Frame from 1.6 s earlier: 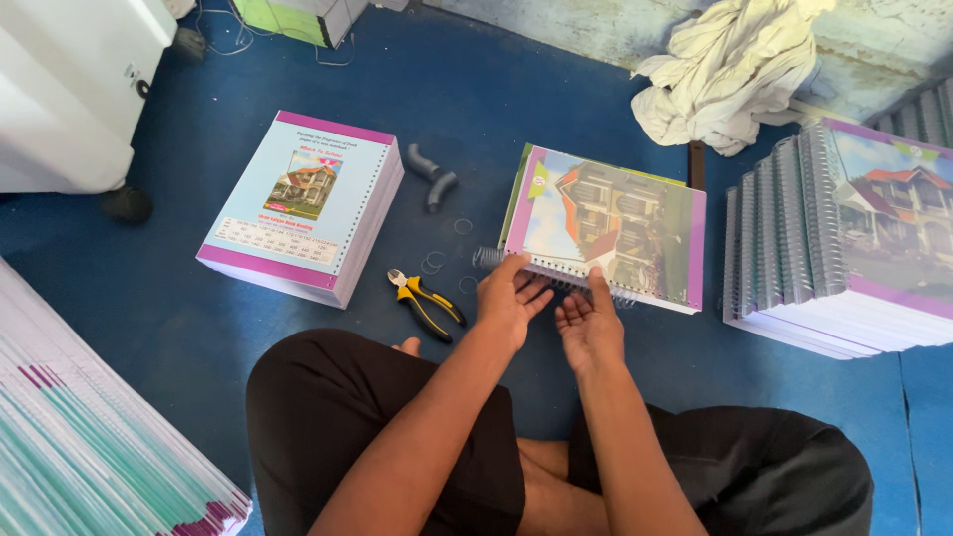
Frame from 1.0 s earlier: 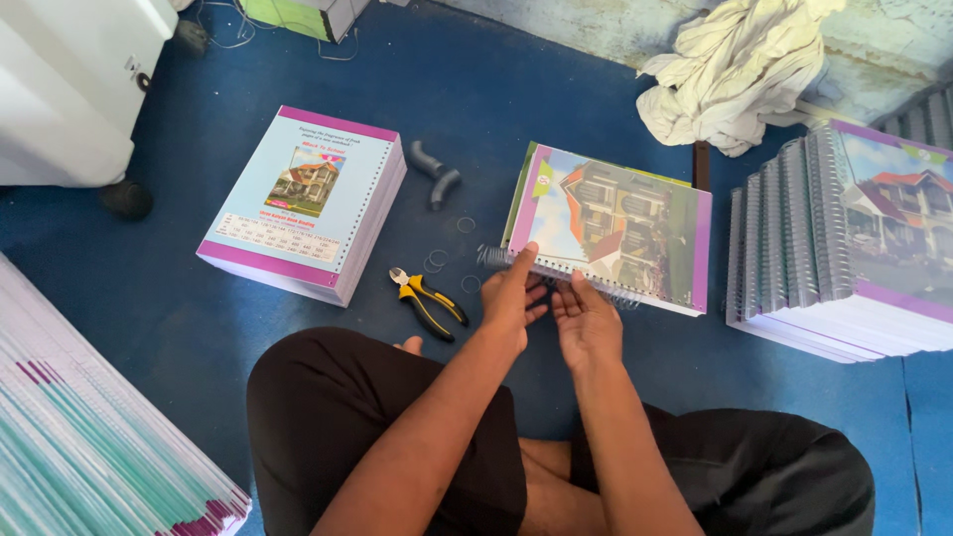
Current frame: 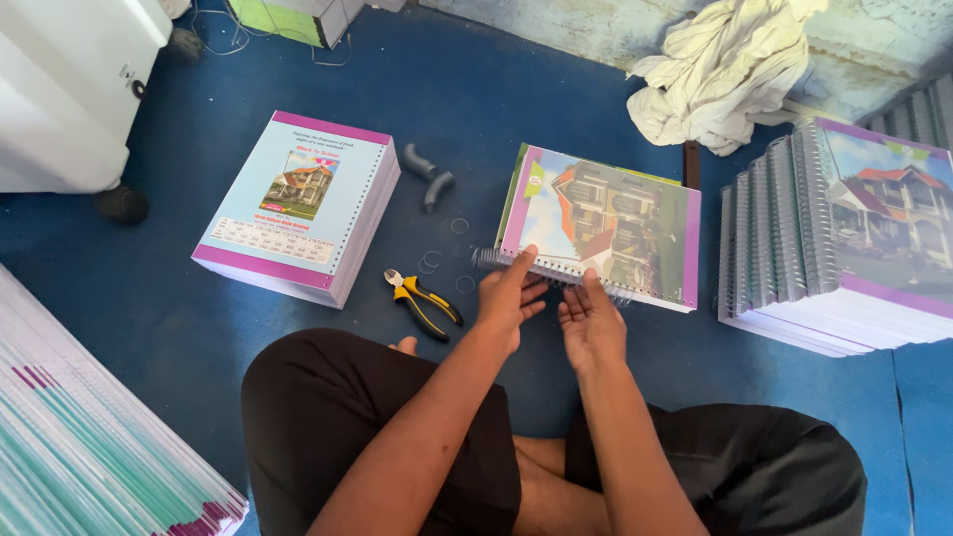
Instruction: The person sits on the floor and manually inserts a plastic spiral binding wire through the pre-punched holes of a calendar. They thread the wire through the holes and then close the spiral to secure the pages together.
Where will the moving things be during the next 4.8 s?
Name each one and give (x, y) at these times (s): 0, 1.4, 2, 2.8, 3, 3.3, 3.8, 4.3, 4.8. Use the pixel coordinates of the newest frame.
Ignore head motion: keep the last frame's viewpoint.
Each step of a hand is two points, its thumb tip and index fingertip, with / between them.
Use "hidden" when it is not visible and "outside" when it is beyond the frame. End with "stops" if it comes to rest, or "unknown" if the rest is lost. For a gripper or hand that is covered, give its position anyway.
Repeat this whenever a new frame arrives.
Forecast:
right hand: (591, 275)/(587, 281) (597, 277)/(591, 273) (611, 279)/(600, 281) (607, 282)/(601, 275) (593, 287)/(597, 275) (593, 281)/(592, 279) (603, 276)/(595, 276) (634, 290)/(612, 286) (646, 289)/(617, 288)

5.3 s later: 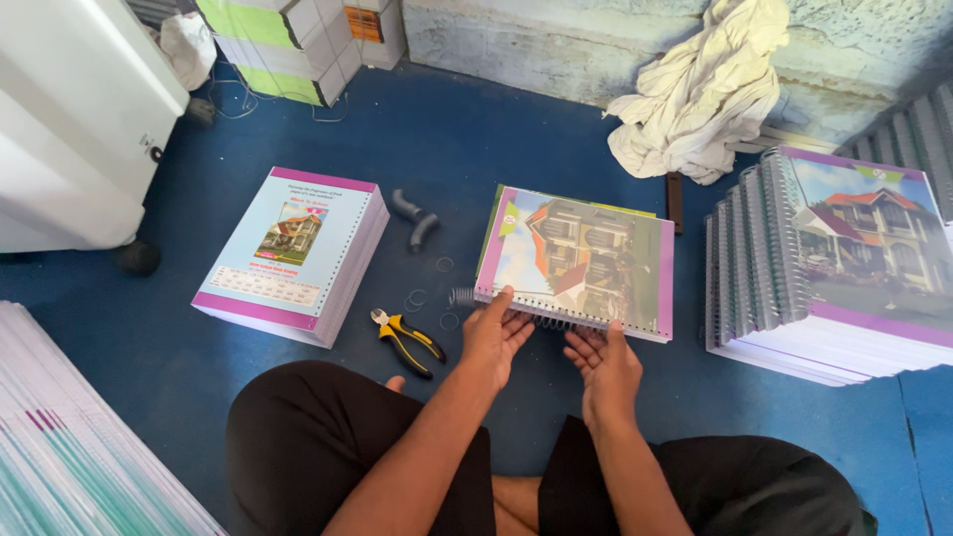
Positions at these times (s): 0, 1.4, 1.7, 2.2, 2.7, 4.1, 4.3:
right hand: (616, 322)/(591, 323) (615, 320)/(592, 316) (612, 322)/(586, 318) (611, 314)/(584, 315) (609, 309)/(582, 319) (577, 312)/(579, 305) (577, 309)/(575, 311)

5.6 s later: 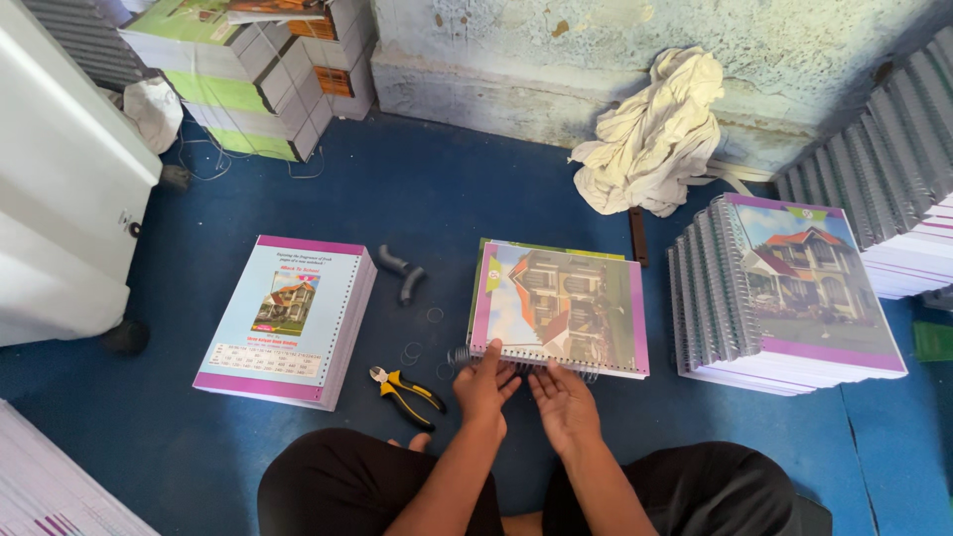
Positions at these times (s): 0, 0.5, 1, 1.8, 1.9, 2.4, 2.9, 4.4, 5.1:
left hand: (496, 345)/(498, 355) (497, 351)/(499, 351) (498, 342)/(499, 357) (507, 343)/(502, 359) (506, 344)/(506, 359) (491, 355)/(491, 353) (490, 344)/(494, 349) (517, 348)/(516, 359) (505, 351)/(505, 349)
right hand: (556, 363)/(553, 357) (556, 354)/(554, 362) (569, 363)/(570, 355) (554, 363)/(555, 354) (552, 365)/(556, 354) (566, 354)/(554, 361) (564, 359)/(561, 362) (606, 370)/(601, 375) (606, 357)/(587, 373)

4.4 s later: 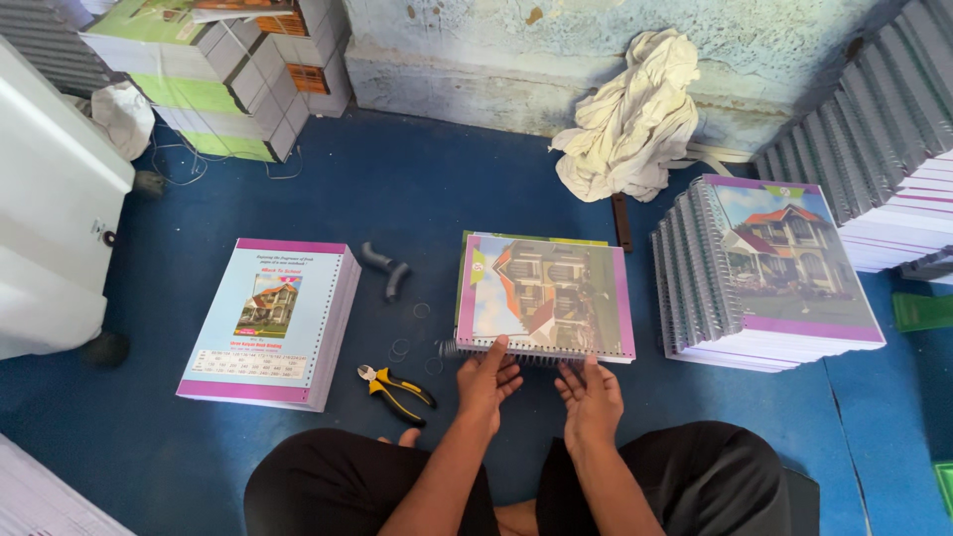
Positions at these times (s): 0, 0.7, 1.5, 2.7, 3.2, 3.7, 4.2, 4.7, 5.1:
left hand: (503, 341)/(503, 352) (491, 344)/(492, 343) (489, 338)/(496, 346) (498, 349)/(491, 346) (493, 335)/(497, 347) (478, 343)/(481, 351) (502, 343)/(498, 342) (512, 344)/(508, 354) (492, 348)/(492, 341)
right hand: (592, 359)/(587, 364) (592, 346)/(574, 364) (591, 348)/(574, 351) (570, 340)/(558, 354) (542, 354)/(546, 351) (549, 348)/(545, 347) (549, 344)/(546, 352) (587, 347)/(575, 345) (595, 341)/(572, 353)

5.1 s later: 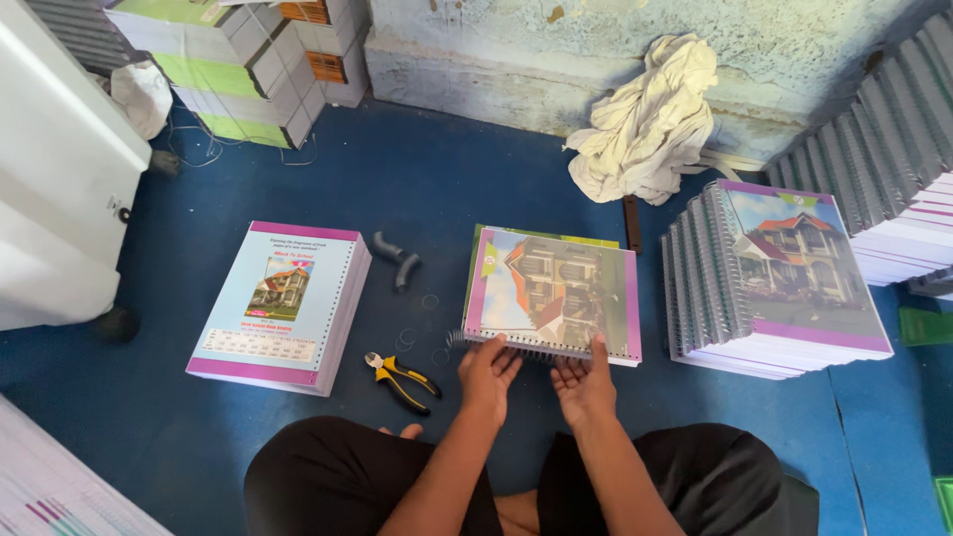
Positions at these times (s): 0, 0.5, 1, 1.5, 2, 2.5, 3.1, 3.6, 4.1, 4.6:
left hand: (498, 339)/(497, 333) (494, 328)/(488, 343) (497, 335)/(492, 335) (480, 326)/(487, 330) (486, 321)/(485, 339) (511, 339)/(508, 338) (512, 331)/(509, 342) (486, 326)/(491, 327) (495, 326)/(494, 337) (486, 329)/(489, 330)
right hand: (599, 336)/(576, 347) (564, 349)/(567, 343) (574, 336)/(559, 345) (554, 338)/(549, 346) (560, 345)/(557, 341) (564, 337)/(551, 350) (603, 346)/(577, 354) stops

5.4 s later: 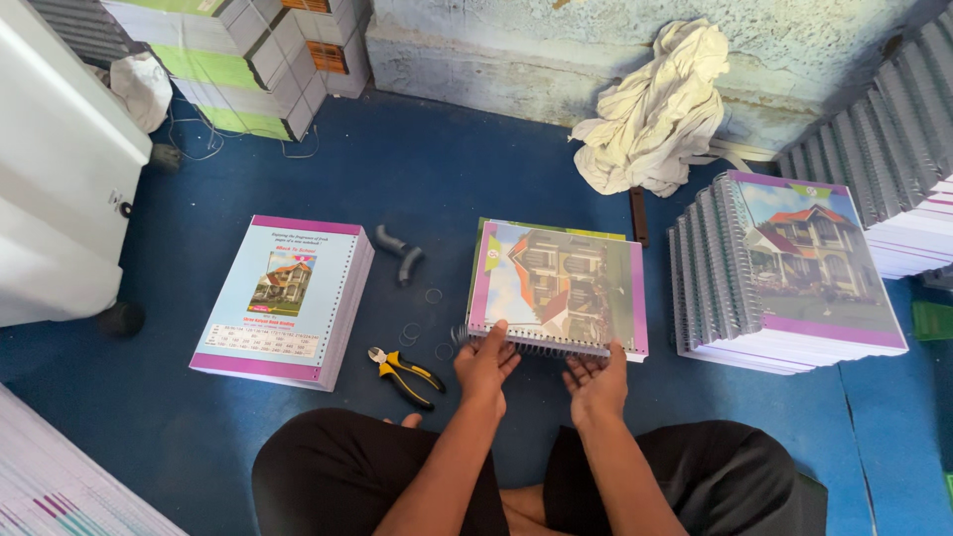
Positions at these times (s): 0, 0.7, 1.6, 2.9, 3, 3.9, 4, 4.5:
purple-edged book with house cover: (557, 287) (559, 286) (558, 287) (541, 290) (538, 286) (477, 217) (478, 218) (529, 233)
long gray plastic spiral coil: (532, 345) (534, 344) (533, 345) (511, 345) (510, 342) (459, 260) (460, 261) (503, 279)
left hand: (502, 326)/(496, 337) (504, 333)/(500, 329) (496, 321)/(500, 325) (471, 279)/(468, 281) (470, 278)/(471, 279) (389, 231)/(386, 207) (391, 233)/(388, 210) (438, 253)/(436, 229)
right hand: (618, 341)/(592, 348) (619, 344)/(592, 347) (611, 343)/(591, 347) (606, 300)/(602, 307) (601, 297)/(600, 301) (533, 255)/(541, 233) (537, 256)/(545, 235) (586, 269)/(593, 248)

